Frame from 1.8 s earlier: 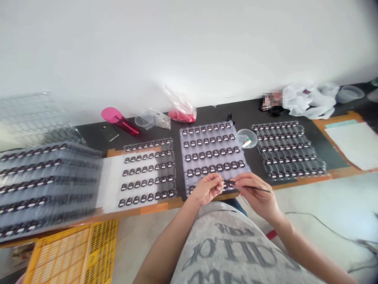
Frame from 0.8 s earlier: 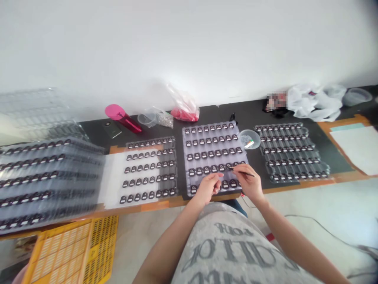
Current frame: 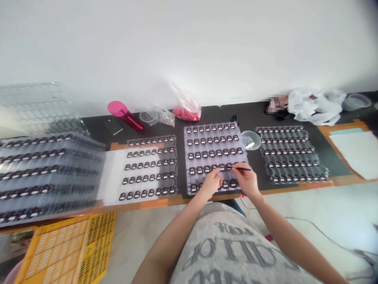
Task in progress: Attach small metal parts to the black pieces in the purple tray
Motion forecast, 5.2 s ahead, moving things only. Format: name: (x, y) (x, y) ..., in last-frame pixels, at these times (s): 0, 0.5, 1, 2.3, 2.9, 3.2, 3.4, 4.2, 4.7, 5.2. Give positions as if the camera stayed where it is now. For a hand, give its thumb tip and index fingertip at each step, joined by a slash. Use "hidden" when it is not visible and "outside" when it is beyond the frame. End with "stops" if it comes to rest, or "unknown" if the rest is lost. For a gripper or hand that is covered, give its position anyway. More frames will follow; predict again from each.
right hand: (235, 169)/(233, 168) (234, 169)/(232, 169) (233, 169)/(230, 168) (238, 171)/(236, 169) (241, 173)/(240, 171) (238, 171)/(236, 170) (236, 170)/(233, 169) (234, 169)/(232, 168) (236, 165)/(237, 164) (236, 163)/(239, 163)

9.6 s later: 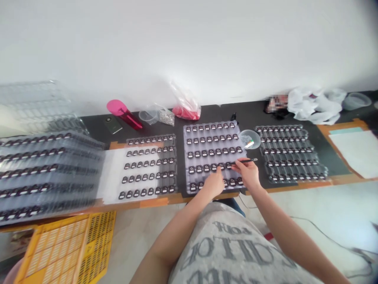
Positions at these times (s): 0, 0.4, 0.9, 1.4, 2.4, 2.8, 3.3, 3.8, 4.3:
black tweezers: (244, 161) (244, 161) (243, 160) (242, 160) (246, 162) (243, 163) (245, 163) (249, 165) (242, 170)
left hand: (222, 177)/(219, 166) (222, 177)/(219, 166) (222, 177)/(219, 165) (222, 178)/(221, 165) (221, 178)/(221, 164) (219, 177)/(219, 166) (219, 179)/(220, 166) (220, 182)/(222, 169) (211, 162)/(223, 172)
right hand: (236, 160)/(239, 160) (236, 159)/(240, 160) (235, 160)/(239, 160) (234, 160)/(238, 159) (238, 161)/(241, 161) (236, 163)/(238, 162) (237, 162)/(239, 162) (241, 163)/(243, 163) (239, 171)/(240, 167)

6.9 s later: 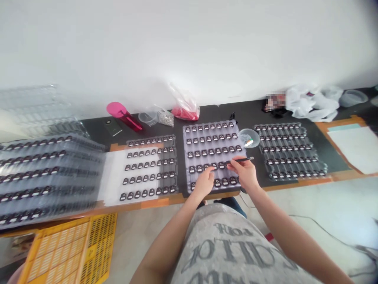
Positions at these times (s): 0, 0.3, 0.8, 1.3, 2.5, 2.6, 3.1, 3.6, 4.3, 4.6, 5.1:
black tweezers: (239, 160) (233, 159) (232, 159) (232, 159) (232, 159) (233, 159) (242, 161) (245, 163) (246, 164) (236, 162) (240, 165)

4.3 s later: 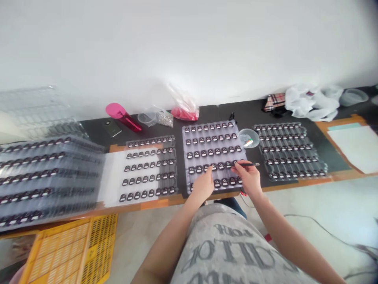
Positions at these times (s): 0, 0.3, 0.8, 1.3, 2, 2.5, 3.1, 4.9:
black tweezers: (246, 165) (236, 163) (239, 166) (231, 178) (232, 177) (231, 179) (232, 173) (229, 162)
left hand: (212, 176)/(212, 167) (210, 179)/(210, 172) (204, 170)/(212, 173) (201, 166)/(215, 169) (202, 166)/(214, 169) (212, 172)/(213, 173) (209, 172)/(210, 171) (205, 171)/(207, 171)
right hand: (236, 164)/(239, 163) (228, 162)/(230, 161) (232, 167)/(233, 164) (225, 180)/(223, 178) (226, 180)/(224, 179) (226, 180)/(223, 180) (225, 175)/(224, 172) (221, 162)/(224, 161)

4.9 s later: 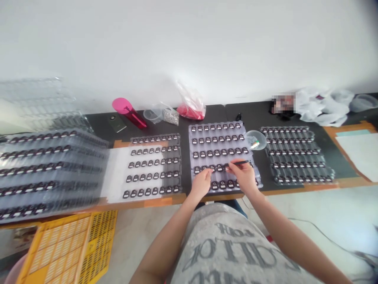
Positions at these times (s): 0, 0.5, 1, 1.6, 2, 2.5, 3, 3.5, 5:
black tweezers: (237, 163) (231, 161) (231, 161) (231, 161) (232, 160) (232, 160) (231, 160) (231, 160) (227, 160)
right hand: (230, 163)/(232, 162) (225, 161)/(227, 161) (225, 162)/(227, 161) (225, 161)/(228, 160) (225, 161)/(229, 160) (224, 160)/(229, 160) stops

